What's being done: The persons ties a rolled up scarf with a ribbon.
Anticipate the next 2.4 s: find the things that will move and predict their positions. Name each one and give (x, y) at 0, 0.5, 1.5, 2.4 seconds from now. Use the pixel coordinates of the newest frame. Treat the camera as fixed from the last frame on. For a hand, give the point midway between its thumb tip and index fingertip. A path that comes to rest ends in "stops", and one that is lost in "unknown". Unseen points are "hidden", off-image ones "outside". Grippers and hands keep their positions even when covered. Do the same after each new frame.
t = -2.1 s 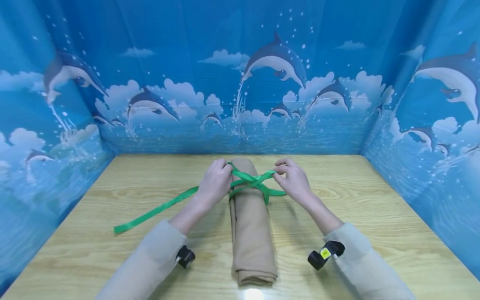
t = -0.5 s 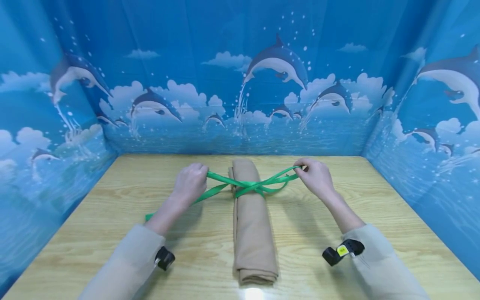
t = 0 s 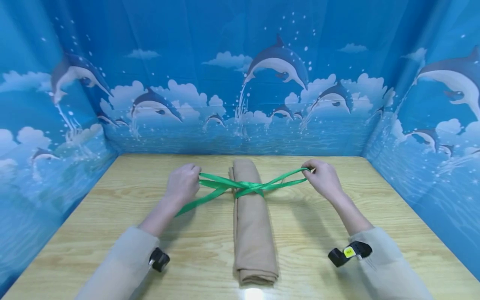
left hand: (193, 175) (185, 175) (168, 175) (154, 180)
right hand: (303, 170) (310, 174) (329, 176) (347, 176)

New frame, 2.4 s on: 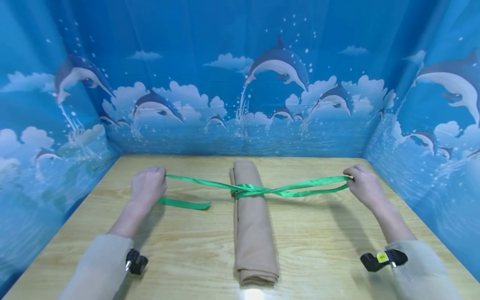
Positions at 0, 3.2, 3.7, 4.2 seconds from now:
left hand: (155, 180) (142, 193) (150, 198) (168, 197)

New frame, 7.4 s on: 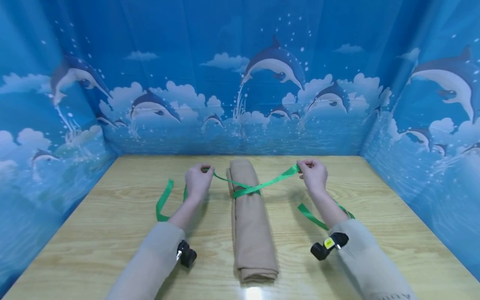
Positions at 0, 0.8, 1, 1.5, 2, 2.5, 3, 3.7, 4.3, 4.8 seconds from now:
left hand: (212, 167) (214, 164) (216, 165) (226, 169) (236, 168) (242, 167) (245, 168) (243, 169) (241, 169) (242, 173)
right hand: (299, 162) (292, 160) (284, 161) (272, 169) (263, 173) (252, 172) (245, 171) (245, 170) (247, 172) (251, 171)

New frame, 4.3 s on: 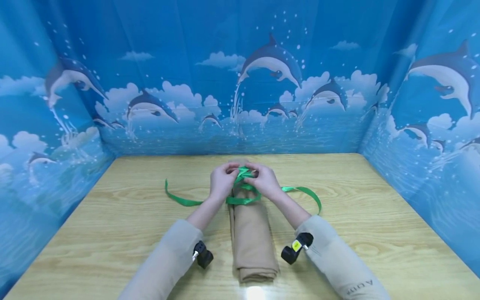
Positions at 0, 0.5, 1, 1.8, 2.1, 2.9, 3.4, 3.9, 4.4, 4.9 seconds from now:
right hand: (244, 171) (249, 171) (252, 176) (247, 184) (245, 186) (245, 183) (244, 181) (244, 182) (243, 185) (244, 180)

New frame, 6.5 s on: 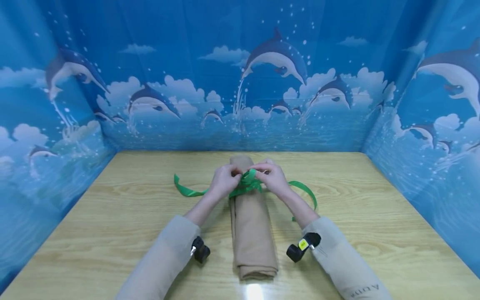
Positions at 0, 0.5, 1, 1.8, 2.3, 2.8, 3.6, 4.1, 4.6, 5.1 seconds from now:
left hand: (241, 174) (240, 174) (237, 174) (235, 175) (229, 175) (227, 175) (225, 175) (222, 175) stops
right hand: (250, 169) (252, 169) (254, 175) (255, 172) (260, 169) (265, 174) (277, 165) (288, 162) (295, 165) (296, 156)

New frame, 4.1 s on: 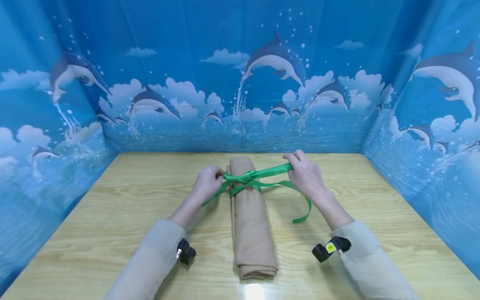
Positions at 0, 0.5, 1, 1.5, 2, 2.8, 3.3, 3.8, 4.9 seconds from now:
left hand: (222, 176) (221, 177) (220, 177) (219, 177) (218, 178) (216, 178) (214, 177) stops
right hand: (288, 162) (294, 165) (295, 157) (296, 163) (304, 171) (318, 172) (322, 167) (321, 169) (334, 175)

